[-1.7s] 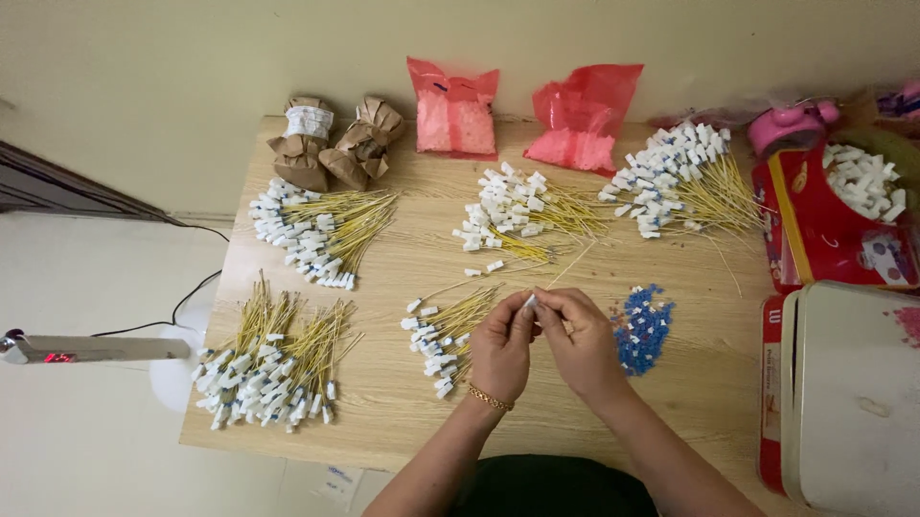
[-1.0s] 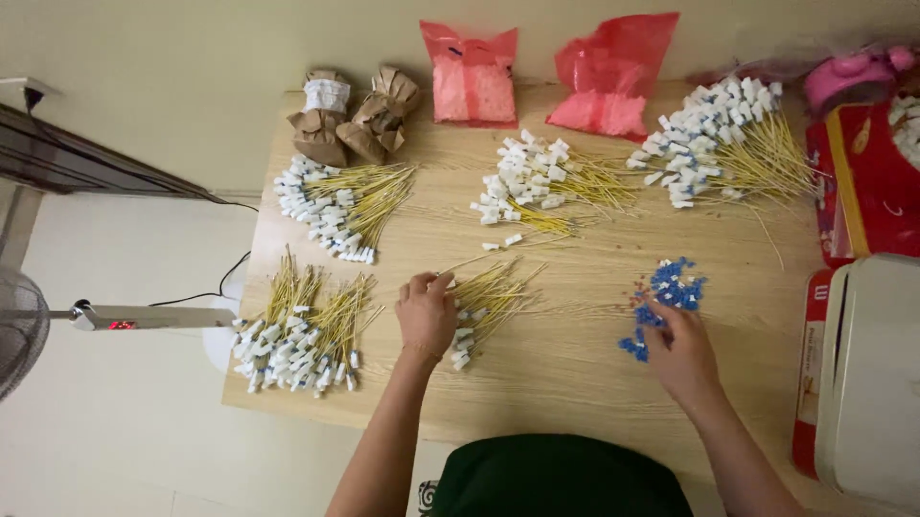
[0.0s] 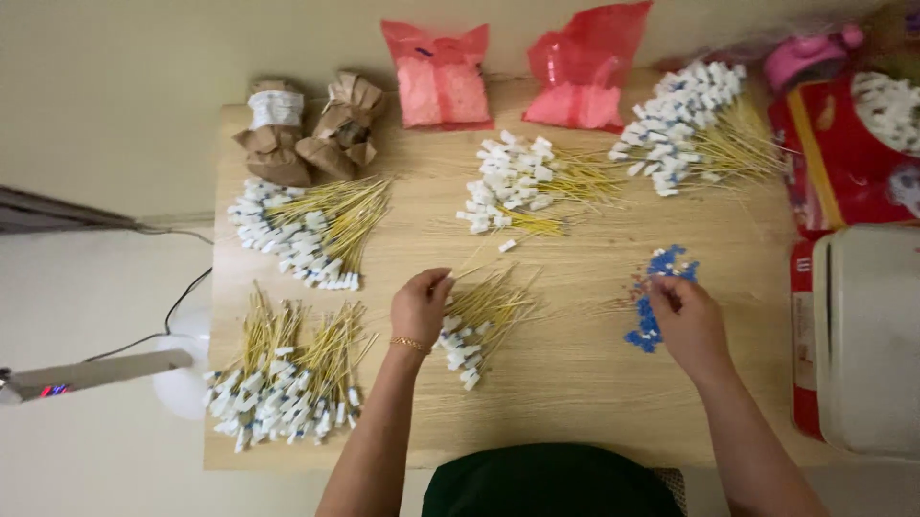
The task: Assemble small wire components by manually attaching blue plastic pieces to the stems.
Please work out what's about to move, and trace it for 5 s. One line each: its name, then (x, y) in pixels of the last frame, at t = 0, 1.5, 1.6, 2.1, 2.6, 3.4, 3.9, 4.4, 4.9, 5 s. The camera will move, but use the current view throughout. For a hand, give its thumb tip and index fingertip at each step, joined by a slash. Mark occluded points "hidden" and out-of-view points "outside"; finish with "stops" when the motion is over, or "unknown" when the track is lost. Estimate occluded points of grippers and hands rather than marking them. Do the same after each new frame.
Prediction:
yellow wire with white connector: (467, 273) (529, 282) (530, 276) (548, 283) (546, 284) (556, 291) (552, 289) (444, 303) hidden hidden
yellow wire with white connector: (530, 238) (530, 238) (530, 238) (530, 238) (530, 238) (530, 238) (530, 238) (530, 238) (499, 241) (503, 242)
small blue plastic piece: hidden hidden hidden (541, 300) (561, 296) hidden hidden hidden hidden hidden
left hand: (454, 284)/(450, 277) (515, 326)/(513, 313) (518, 318)/(513, 305) (535, 320)/(530, 298) (535, 320)/(528, 299) (534, 318)/(532, 300) (530, 315)/(528, 295) (423, 334)/(422, 319) (489, 258)/(480, 247) (486, 257)/(474, 247)
right hand: (650, 296)/(654, 285) (649, 245)/(651, 251) (639, 243)/(635, 246) (547, 302)/(542, 293) (568, 296)/(563, 289) (542, 321)/(535, 304) (545, 321)/(531, 297) (631, 256)/(633, 254) (648, 255)/(653, 267) (656, 256)/(655, 270)

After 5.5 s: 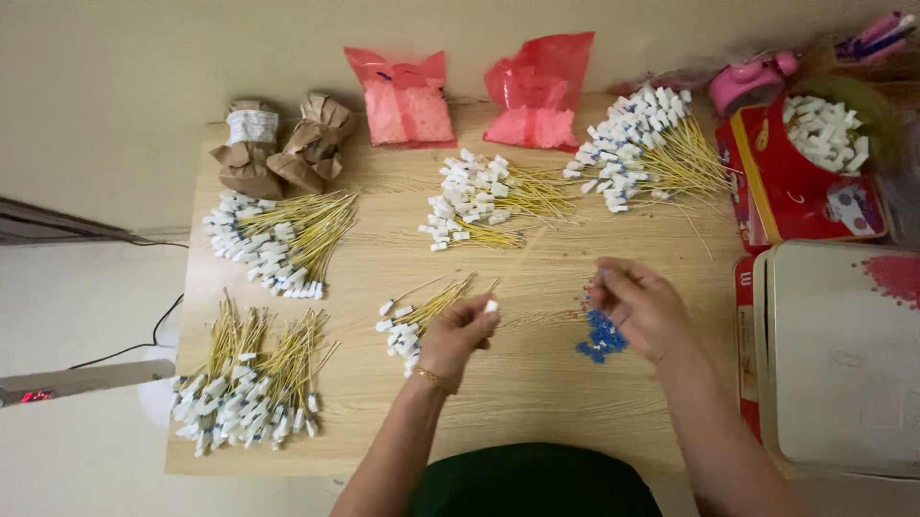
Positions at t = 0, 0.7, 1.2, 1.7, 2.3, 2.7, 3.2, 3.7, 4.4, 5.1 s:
yellow wire with white connector: (513, 277) (538, 283) (530, 291) (524, 289) (531, 284) (528, 291) (438, 302) hidden hidden hidden
yellow wire with white connector: hidden hidden hidden hidden hidden hidden hidden (468, 244) (486, 240) (536, 269)
small blue plastic piece: (597, 273) (538, 307) (523, 312) hidden hidden hidden hidden hidden hidden hidden
left hand: (497, 318)/(491, 299) (520, 327)/(513, 307) (531, 334)/(519, 312) (515, 327)/(508, 308) (524, 325)/(516, 305) (500, 324)/(496, 310) (426, 322)/(419, 304) (455, 256)/(452, 252) (480, 259)/(476, 242) (526, 310)/(520, 300)
right hand: (611, 275)/(605, 263) (551, 309)/(549, 299) (527, 317)/(528, 310) (520, 321)/(511, 310) (527, 318)/(520, 307) (518, 333)/(497, 312) (631, 279)/(638, 274) (628, 283)/(638, 282) (644, 276)/(649, 279) (535, 300)/(528, 292)

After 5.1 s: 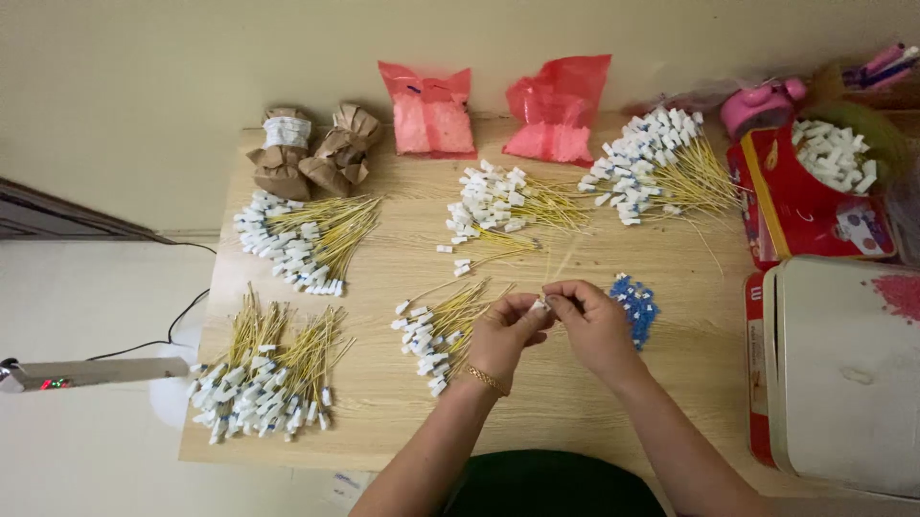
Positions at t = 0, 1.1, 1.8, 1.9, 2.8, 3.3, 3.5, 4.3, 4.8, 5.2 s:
yellow wire with white connector: (487, 260) (487, 260) (487, 260) (482, 264) (535, 277) (531, 288) (542, 290) (451, 317) hidden hidden
left hand: (541, 312)/(535, 303) (520, 321)/(513, 305) (452, 291)/(450, 277) (465, 283)/(461, 267) (521, 313)/(521, 296) (535, 334)/(529, 314) (541, 340)/(533, 321) (440, 337)/(438, 322) (442, 309)/(439, 291) (474, 277)/(470, 268)
right hand: (551, 301)/(545, 293) (537, 334)/(517, 306) (628, 285)/(631, 284) (630, 289)/(637, 289) (533, 312)/(528, 300) (537, 323)/(531, 315) (540, 324)/(534, 316) (593, 311)/(593, 300) (642, 300)/(644, 289) (656, 293)/(663, 293)

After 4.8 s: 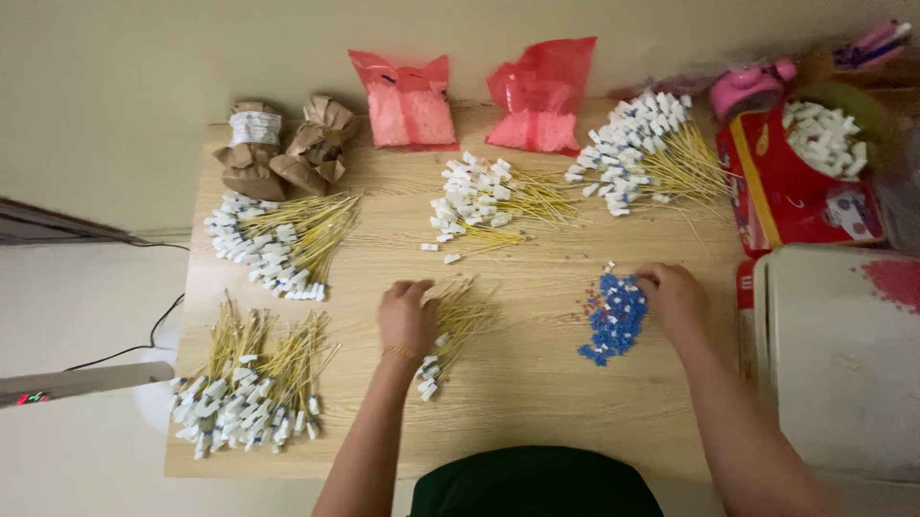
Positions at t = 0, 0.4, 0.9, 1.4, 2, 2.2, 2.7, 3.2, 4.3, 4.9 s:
yellow wire with white connector: (477, 251) (481, 251) (516, 263) (529, 291) (527, 290) (527, 291) (520, 293) (524, 296) hidden hidden
yellow wire with white connector: (453, 246) (453, 246) (453, 246) (453, 246) (453, 246) (453, 246) (453, 246) (453, 246) (445, 247) (512, 284)
small blue plastic piece: hidden hidden (550, 287) (527, 309) hidden hidden hidden hidden hidden hidden
left hand: (436, 303)/(431, 284) (467, 267)/(463, 258) (510, 303)/(502, 288) (509, 316)/(508, 300) (522, 327)/(517, 304) (520, 328)/(516, 303) (511, 326)/(505, 304) (503, 329)/(501, 308) (433, 259)/(430, 252) (493, 308)/(490, 296)
right hand: (638, 285)/(639, 274) (652, 278)/(658, 278) (556, 283)/(546, 277) (530, 318)/(530, 302) (524, 319)/(522, 306) (524, 318)/(520, 306) (519, 324)/(507, 302) (516, 329)/(500, 309) (669, 318)/(675, 314) (652, 301)/(656, 294)

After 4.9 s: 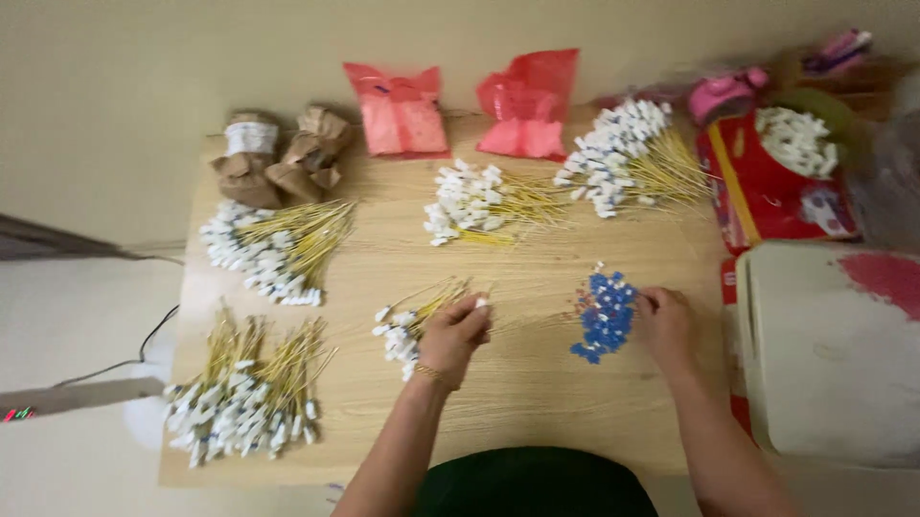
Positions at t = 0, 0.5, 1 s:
yellow wire with white connector: (503, 284) (525, 272) (524, 272)
right hand: (638, 300)/(642, 292) (618, 283)/(618, 278) (590, 288)/(587, 278)

